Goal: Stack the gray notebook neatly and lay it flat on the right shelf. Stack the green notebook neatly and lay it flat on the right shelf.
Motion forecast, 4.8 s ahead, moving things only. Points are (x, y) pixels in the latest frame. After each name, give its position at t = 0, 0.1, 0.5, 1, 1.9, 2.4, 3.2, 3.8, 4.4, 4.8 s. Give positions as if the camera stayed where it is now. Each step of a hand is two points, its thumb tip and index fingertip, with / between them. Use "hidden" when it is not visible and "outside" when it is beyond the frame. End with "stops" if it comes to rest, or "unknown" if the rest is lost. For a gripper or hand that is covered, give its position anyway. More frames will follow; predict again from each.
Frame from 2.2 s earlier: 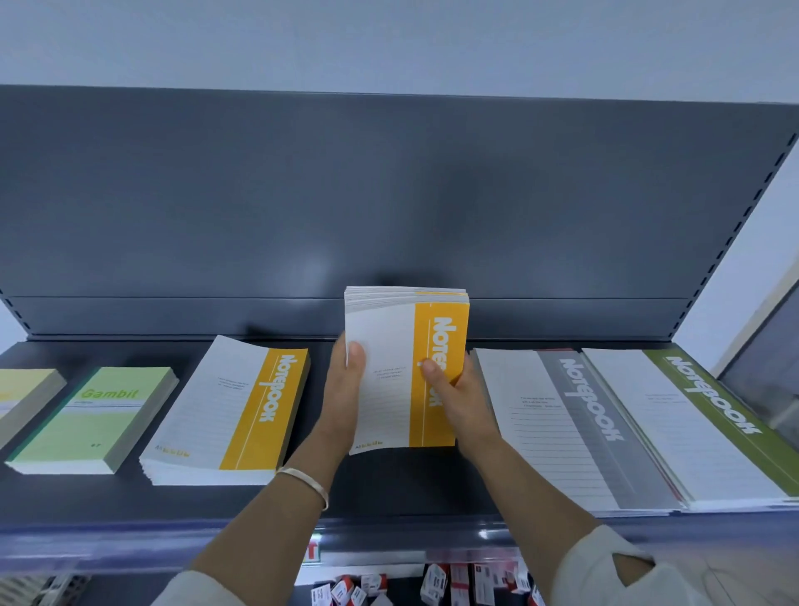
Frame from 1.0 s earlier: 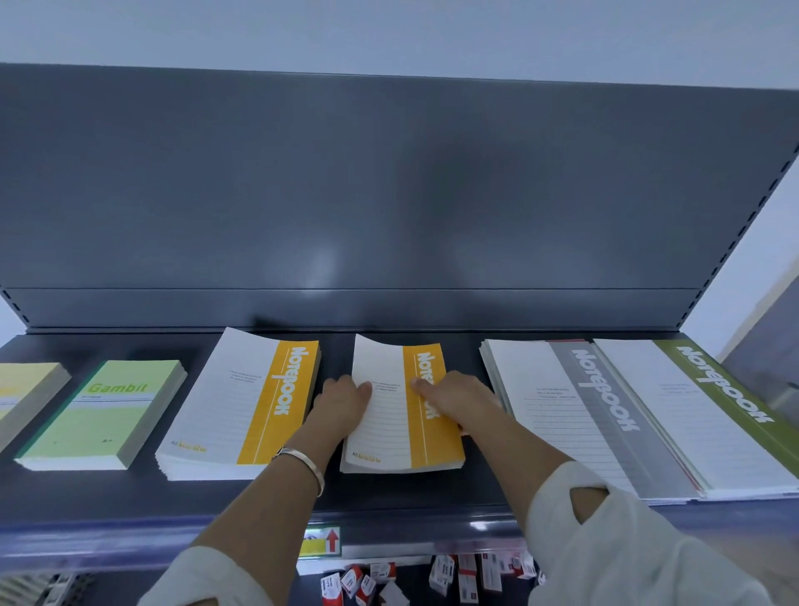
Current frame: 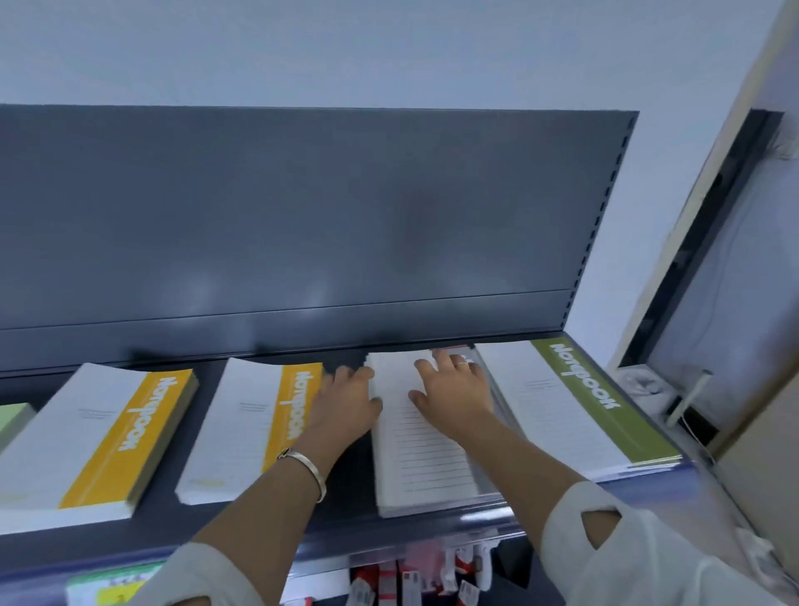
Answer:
stack of gray-striped notebooks: (431, 427) (431, 427) (446, 421) (444, 393) (458, 339) (451, 339) (430, 408) (425, 419) stops
left hand: (375, 393)/(369, 365) (395, 408)/(379, 379) (396, 397)/(376, 406) (401, 367)/(386, 364) (376, 235)/(376, 237) (377, 256)/(390, 256) (374, 391)/(376, 391) (365, 395)/(356, 402) (366, 395)/(350, 396) (366, 396)/(359, 397)
right hand: (410, 386)/(420, 358) (442, 396)/(448, 369) (455, 401)/(460, 382) (456, 357)/(476, 349) (497, 235)/(486, 240) (486, 268)/(472, 282) (452, 363)/(463, 383) (451, 386)/(465, 392) (453, 382)/(463, 392) (453, 392)/(457, 380)

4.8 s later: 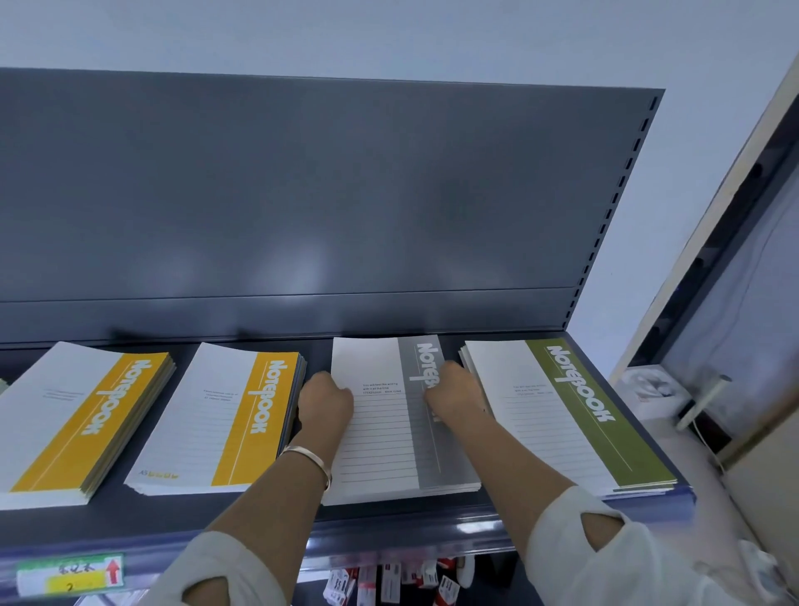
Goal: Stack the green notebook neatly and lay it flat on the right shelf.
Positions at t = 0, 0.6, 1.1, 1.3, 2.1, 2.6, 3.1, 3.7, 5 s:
stack of green-striped notebooks: (553, 414) (553, 414) (553, 414) (553, 414) (527, 417) (540, 398) (559, 331) (569, 333) (545, 388)
left hand: (342, 391)/(336, 390) (341, 388)/(335, 388) (367, 388)/(373, 369) (377, 389)/(379, 374) (493, 386)/(471, 381) (526, 353)/(505, 350) (546, 307)/(506, 277) (527, 231)/(523, 255) (504, 355)/(495, 388)
right hand: (432, 393)/(439, 379) (407, 392)/(403, 369) (398, 390)/(397, 370) (401, 391)/(399, 373) (549, 388)/(556, 370) (584, 357)/(593, 364) (623, 305)/(620, 298) (648, 229)/(635, 239) (595, 360)/(597, 393)

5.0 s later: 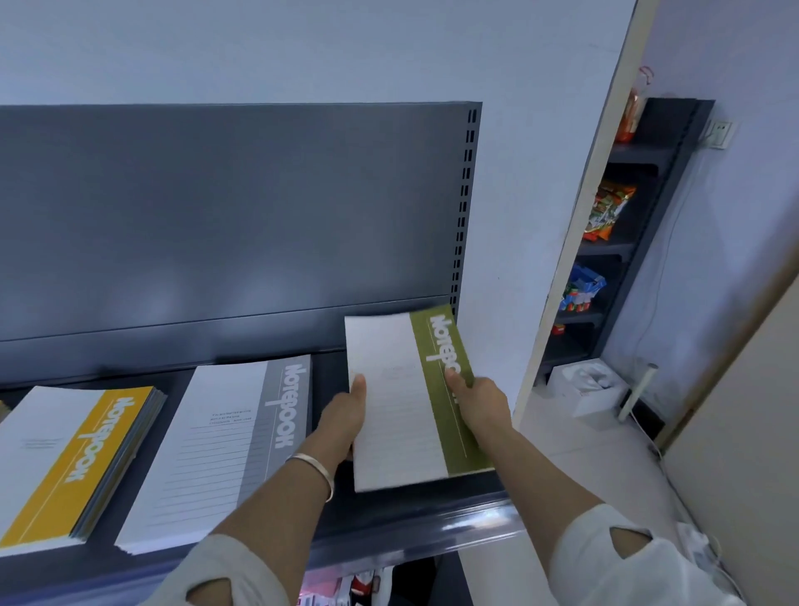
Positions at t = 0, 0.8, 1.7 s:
stack of green-striped notebooks: (415, 397) (416, 417) (410, 415)
left hand: (358, 369)/(362, 403) (362, 400)/(349, 409) (360, 400)/(346, 411)
right hand: (449, 366)/(456, 398) (444, 382)/(459, 401) (417, 401)/(416, 376)

